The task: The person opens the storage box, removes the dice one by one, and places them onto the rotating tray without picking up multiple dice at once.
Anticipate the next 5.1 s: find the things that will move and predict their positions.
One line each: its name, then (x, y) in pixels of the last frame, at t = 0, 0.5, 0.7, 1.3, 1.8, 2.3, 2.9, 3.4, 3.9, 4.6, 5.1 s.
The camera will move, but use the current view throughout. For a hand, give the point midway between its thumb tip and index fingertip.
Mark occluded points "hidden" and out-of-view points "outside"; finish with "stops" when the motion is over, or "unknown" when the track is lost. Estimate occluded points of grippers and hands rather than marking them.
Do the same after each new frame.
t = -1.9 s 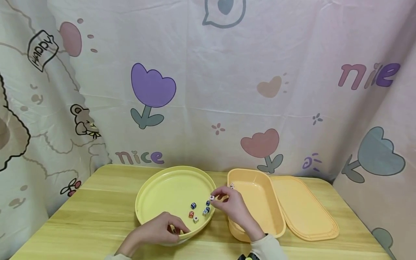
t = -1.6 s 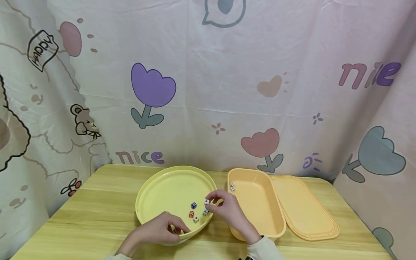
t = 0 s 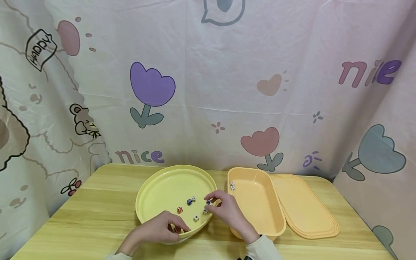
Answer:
white die: (233, 188) (233, 188) (233, 188) (233, 188) (233, 188) (233, 188) (233, 189) (233, 189) (233, 188) (236, 179) (236, 175)
right hand: (201, 206) (208, 191) (215, 180) (228, 174) (231, 184) (231, 190) (229, 193) (230, 193) (230, 193) (233, 183) (233, 179)

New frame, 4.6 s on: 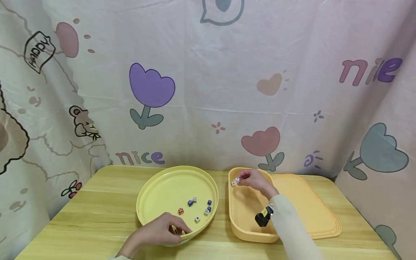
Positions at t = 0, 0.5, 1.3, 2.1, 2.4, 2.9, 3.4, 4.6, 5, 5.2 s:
white die: (237, 180) (237, 176) (219, 193) (205, 204) (190, 226) stops
right hand: (234, 184) (234, 180) (216, 197) (202, 208) (202, 206) (202, 206) (203, 205) (232, 174) (231, 180) (231, 182)

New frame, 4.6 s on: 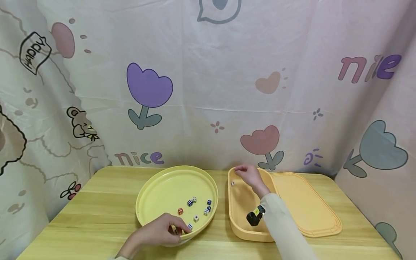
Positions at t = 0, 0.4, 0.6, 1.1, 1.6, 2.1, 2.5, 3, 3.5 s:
white die: (233, 183) (233, 183) (233, 183) (232, 184) (233, 186) (233, 183) (235, 175) (233, 169) (225, 187)
right hand: (232, 173) (231, 179) (231, 182) (229, 187) (230, 189) (229, 186) (231, 177) (230, 171) (221, 188)

